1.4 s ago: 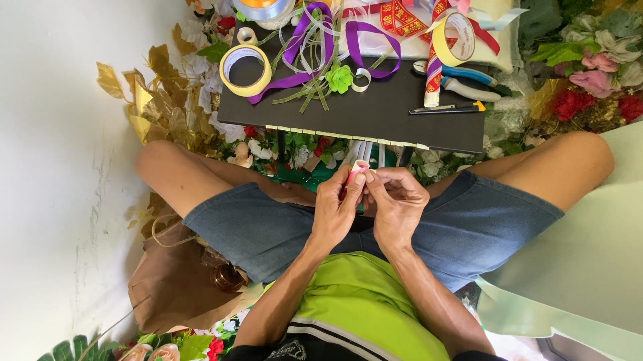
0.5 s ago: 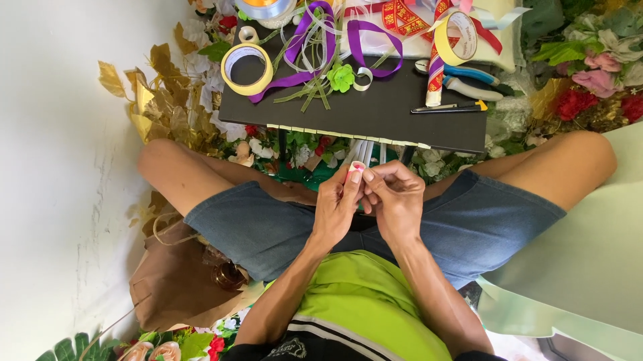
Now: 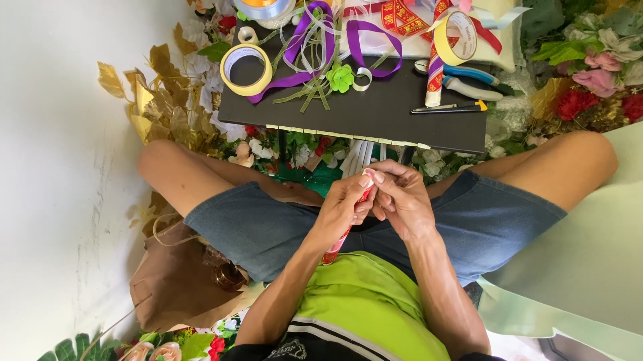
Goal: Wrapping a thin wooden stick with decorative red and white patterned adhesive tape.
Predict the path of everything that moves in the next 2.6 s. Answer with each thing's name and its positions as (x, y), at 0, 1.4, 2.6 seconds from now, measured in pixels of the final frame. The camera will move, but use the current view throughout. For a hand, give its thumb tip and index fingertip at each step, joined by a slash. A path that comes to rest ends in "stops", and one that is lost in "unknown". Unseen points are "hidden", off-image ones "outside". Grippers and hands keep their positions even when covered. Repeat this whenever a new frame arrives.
stick wrapped in red and pink ribbon: (350, 217) (335, 214) (292, 194)
left hand: (369, 174)/(372, 200) (297, 176)/(340, 166) (289, 159)/(309, 161)
right hand: (375, 173)/(366, 169) (359, 174)/(358, 175) (315, 92)/(307, 83)

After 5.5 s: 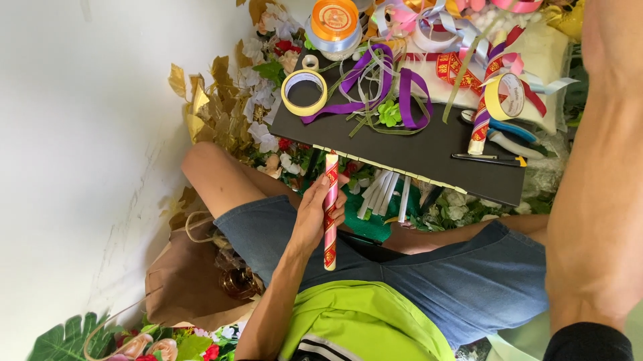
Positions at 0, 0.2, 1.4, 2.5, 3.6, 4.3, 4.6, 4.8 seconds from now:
stick wrapped in red and pink ribbon: (331, 211) (332, 194) (382, 231) (390, 235) (390, 244) stops
thin olive green ribbon: (464, 68) (386, 141) (413, 191) (397, 228) (384, 208) stops
left hand: (326, 178)/(348, 179) (325, 168)/(338, 168) (397, 215)/(396, 216) (377, 206)/(396, 200) (372, 206)/(386, 185) (386, 212)/(392, 183) (383, 205)/(390, 183) (384, 207)/(392, 184)
right hand: outside/(504, 37) (415, 174)/(410, 173) (417, 183)/(416, 187) (411, 222)/(407, 218) (387, 206)/(390, 199) stops

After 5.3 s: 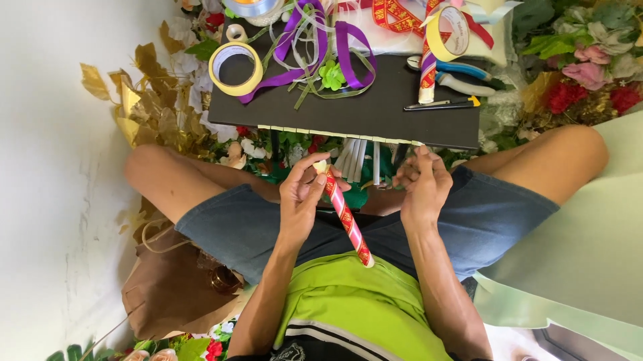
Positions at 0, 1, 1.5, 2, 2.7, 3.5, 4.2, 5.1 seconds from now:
stick wrapped in red and pink ribbon: (345, 214) (343, 218) (343, 218) (343, 218) (346, 221) (350, 224) (351, 221) (363, 164)
thin olive green ribbon: (323, 175) (326, 178) (326, 178) (326, 176) (330, 180) (333, 185) (338, 177) (336, 132)
small piece of yellow masking tape: (418, 144) (332, 171) (333, 172) (329, 172) (329, 175) (333, 181) (340, 169) (334, 112)
left hand: (323, 176)/(327, 155) (327, 178)/(327, 149) (328, 179)/(326, 147) (330, 181)/(327, 148) (333, 184)/(331, 151) (335, 193)/(325, 147) (342, 182)/(331, 135) (338, 147)/(343, 145)
right hand: (422, 150)/(414, 154) (330, 170)/(331, 171) (338, 168)/(338, 170) (334, 170)/(334, 170) (331, 178)/(332, 172) (333, 180)/(328, 177) (335, 171)/(336, 170) (365, 178)/(360, 169)

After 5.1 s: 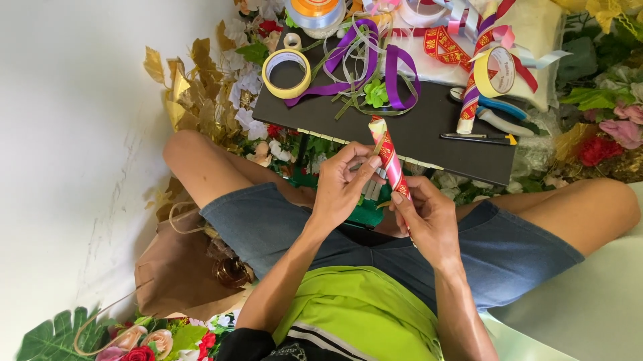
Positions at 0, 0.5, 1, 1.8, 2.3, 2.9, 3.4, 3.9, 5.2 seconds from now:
stick wrapped in red and pink ribbon: (397, 182) (403, 186) (405, 187) (397, 187) (403, 182) (412, 187) (413, 190) (405, 181) (414, 187)
thin olive green ribbon: (378, 146) (384, 147) (386, 149) (387, 154) (392, 158) (403, 156) (404, 156) (396, 159) (407, 163)
small piece of yellow masking tape: (378, 127) (383, 127) (384, 127) (386, 126) (393, 131) (403, 122) (402, 123) hidden hidden
left hand: (378, 161)/(382, 160) (379, 158)/(384, 167) (384, 157)/(384, 170) (388, 156)/(390, 168) (389, 162)/(392, 174) (396, 164)/(400, 172) (398, 163)/(399, 177) (394, 162)/(396, 173) (402, 171)/(404, 183)
right hand: (397, 195)/(392, 185) (406, 195)/(396, 190) (409, 195)/(398, 196) (388, 205)/(413, 152) (393, 187)/(397, 147) (402, 188)/(415, 141) (397, 191)/(415, 139) (394, 189)/(403, 153) (404, 191)/(421, 145)

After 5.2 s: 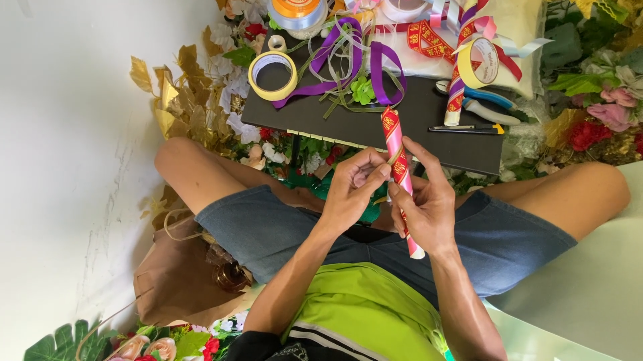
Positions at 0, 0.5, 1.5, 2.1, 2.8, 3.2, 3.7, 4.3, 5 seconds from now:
stick wrapped in red and pink ribbon: (403, 183) (401, 181) (400, 169) (402, 171) (401, 172) (399, 175) (396, 165) stops

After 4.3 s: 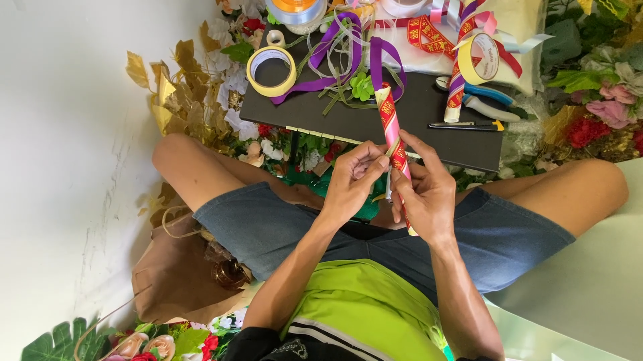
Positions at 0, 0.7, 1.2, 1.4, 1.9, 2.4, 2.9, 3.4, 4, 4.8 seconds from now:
stick wrapped in red and pink ribbon: (399, 160) (397, 162) (395, 164) (389, 159) (401, 151) (402, 151) (400, 152) (399, 154) (392, 155) (383, 149)
left hand: (386, 159)/(388, 168) (387, 159)/(390, 168) (389, 158)/(388, 170) (380, 157)/(381, 170) (387, 163)/(389, 178) (387, 163)/(385, 177) (387, 163)/(386, 177) (394, 163)/(391, 179) (390, 165)/(385, 178) (387, 166)/(384, 180)

